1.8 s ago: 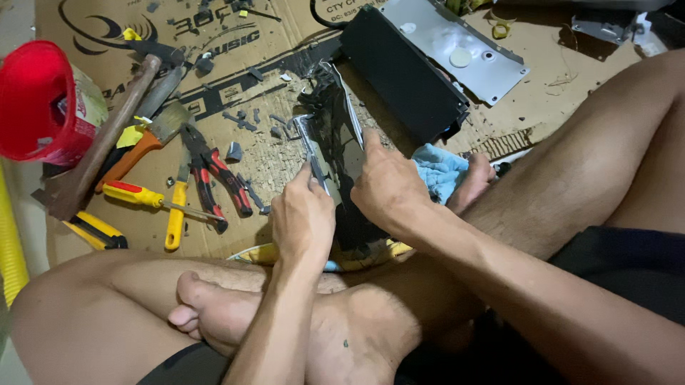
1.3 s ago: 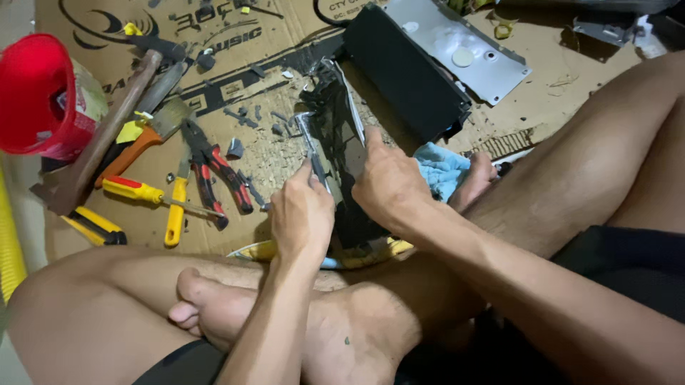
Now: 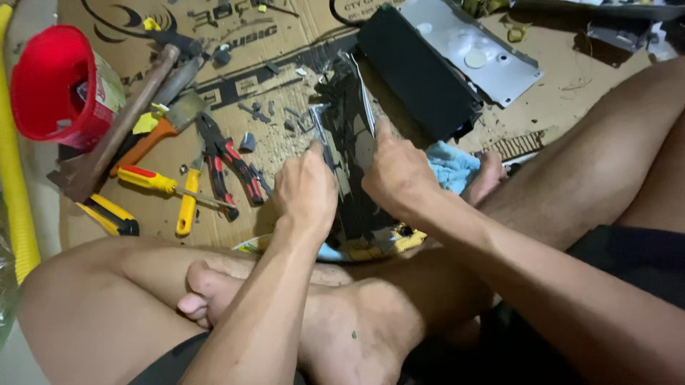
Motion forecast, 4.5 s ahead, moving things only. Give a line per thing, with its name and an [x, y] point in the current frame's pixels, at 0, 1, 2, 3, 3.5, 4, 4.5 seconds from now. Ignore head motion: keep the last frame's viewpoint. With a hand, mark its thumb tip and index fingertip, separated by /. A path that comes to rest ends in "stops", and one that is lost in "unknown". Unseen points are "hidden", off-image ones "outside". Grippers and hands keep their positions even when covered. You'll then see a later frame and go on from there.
slim metal scraping tool: [326, 156] [325, 151] [325, 153] [326, 151] [323, 142] stops
left hand: [319, 171]/[317, 147] [322, 157]/[327, 149] [318, 159]/[318, 142] [318, 155]/[315, 136] [315, 149]/[313, 132] stops

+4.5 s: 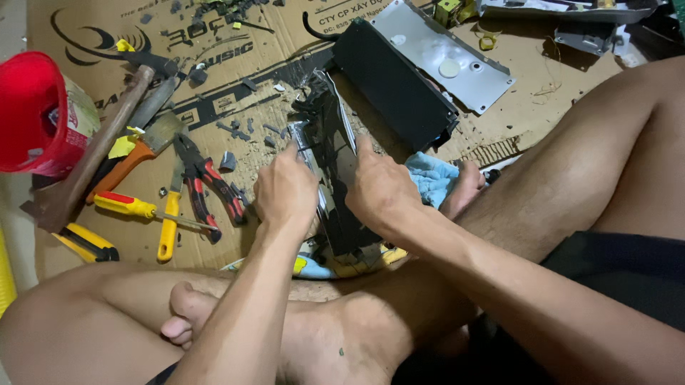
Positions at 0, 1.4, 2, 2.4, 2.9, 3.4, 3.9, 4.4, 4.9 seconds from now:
slim metal scraping tool: [302, 157] [303, 154] [298, 147] [307, 157] [301, 147] [298, 146] [303, 160] [312, 178] [309, 172]
left hand: [296, 163]/[295, 149] [300, 158]/[294, 141] [298, 157]/[299, 141] [303, 166]/[299, 147] [301, 162]/[301, 148] [301, 164]/[299, 144] [305, 172]/[305, 153] [302, 189]/[306, 173] [303, 177]/[304, 163]

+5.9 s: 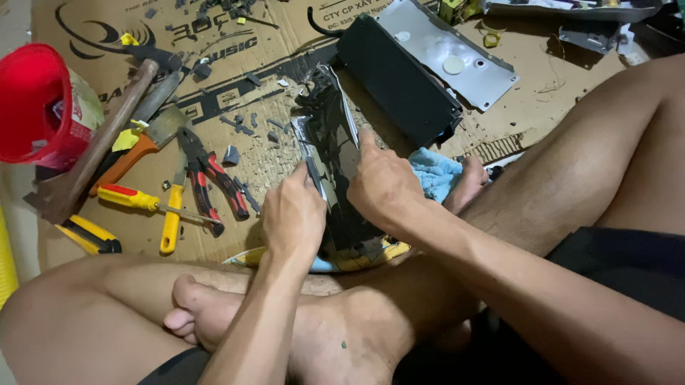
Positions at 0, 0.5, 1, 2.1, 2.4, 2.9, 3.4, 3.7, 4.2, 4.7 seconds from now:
slim metal scraping tool: [314, 175] [310, 164] [309, 163] [313, 151] [312, 156] [307, 141] [314, 160] [314, 163] [311, 162] [315, 149]
left hand: [304, 184]/[306, 166] [300, 171]/[302, 155] [299, 173]/[302, 153] [318, 170]/[316, 150] [305, 160]/[310, 153] [309, 148]/[308, 141] [310, 161]/[311, 150] [309, 167]/[310, 151] [309, 173]/[313, 155] [314, 165]/[321, 151]
right hand: [367, 180]/[362, 147] [366, 175]/[363, 144] [367, 174]/[364, 133] [366, 168]/[363, 137] [364, 170]/[361, 140] [367, 175]/[368, 134] [364, 179]/[367, 137] [368, 174]/[368, 132] [365, 175]/[364, 138] [370, 176]/[368, 132]

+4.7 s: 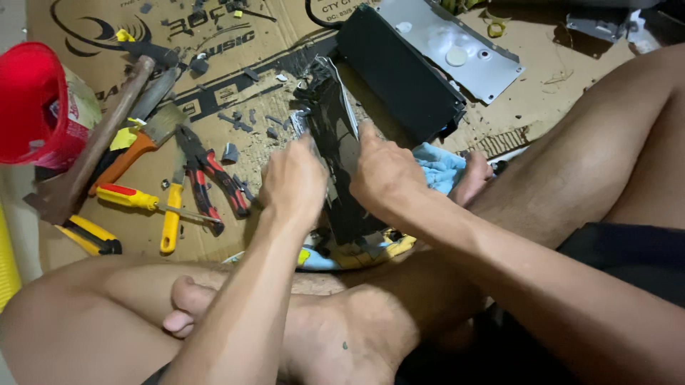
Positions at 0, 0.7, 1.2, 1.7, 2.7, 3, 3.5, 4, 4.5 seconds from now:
bent black metal casing: [335, 145] [333, 149] [333, 149] [331, 148] [333, 149] [332, 152] [328, 135] [352, 141] [351, 144]
slim metal scraping tool: [314, 148] [321, 159] [314, 160] [314, 161] [313, 157] [311, 168] [271, 177] [270, 167] [268, 162]
left hand: [313, 164]/[319, 149] [319, 178]/[321, 158] [307, 178]/[309, 156] [310, 180]/[308, 157] [311, 167]/[317, 156] [312, 185]/[314, 167] [271, 195]/[271, 170] [277, 186]/[287, 176] [263, 187]/[275, 173]
right hand: [369, 174]/[366, 129] [363, 176]/[364, 133] [363, 172]/[365, 133] [369, 170]/[365, 133] [368, 169]/[363, 134] [364, 172]/[363, 133] [354, 132]/[318, 84] [345, 203]/[319, 166] [350, 201]/[321, 169]

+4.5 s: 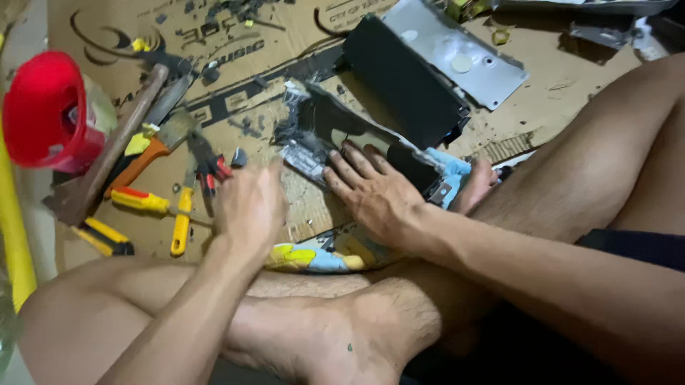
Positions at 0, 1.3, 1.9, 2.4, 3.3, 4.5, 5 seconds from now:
slim metal scraping tool: [278, 164] [278, 170] [279, 161] [285, 172] [285, 177] [285, 179] [291, 173]
left hand: [273, 188]/[285, 175] [276, 192]/[288, 182] [274, 184]/[286, 172] [278, 196]/[290, 177] [282, 198]/[284, 207] [278, 201]/[296, 187] [281, 194]/[295, 182]

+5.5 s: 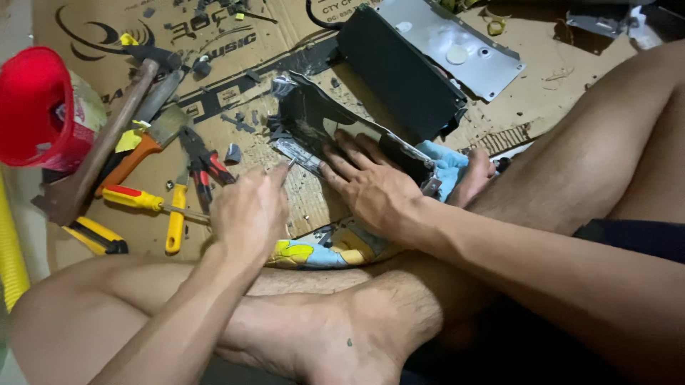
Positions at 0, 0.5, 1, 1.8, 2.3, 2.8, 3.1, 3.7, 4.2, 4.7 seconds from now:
slim metal scraping tool: [289, 166] [277, 166] [274, 161] [274, 161] [290, 169] [282, 168] [293, 169] [277, 169] [288, 176] [283, 161]
left hand: [277, 192]/[290, 176] [265, 190]/[281, 178] [266, 184]/[284, 173] [263, 185]/[271, 179] [277, 190]/[295, 181] [274, 190]/[289, 184] [282, 198]/[295, 184] [266, 189]/[279, 176] [279, 198]/[288, 194] [275, 191]/[288, 172]

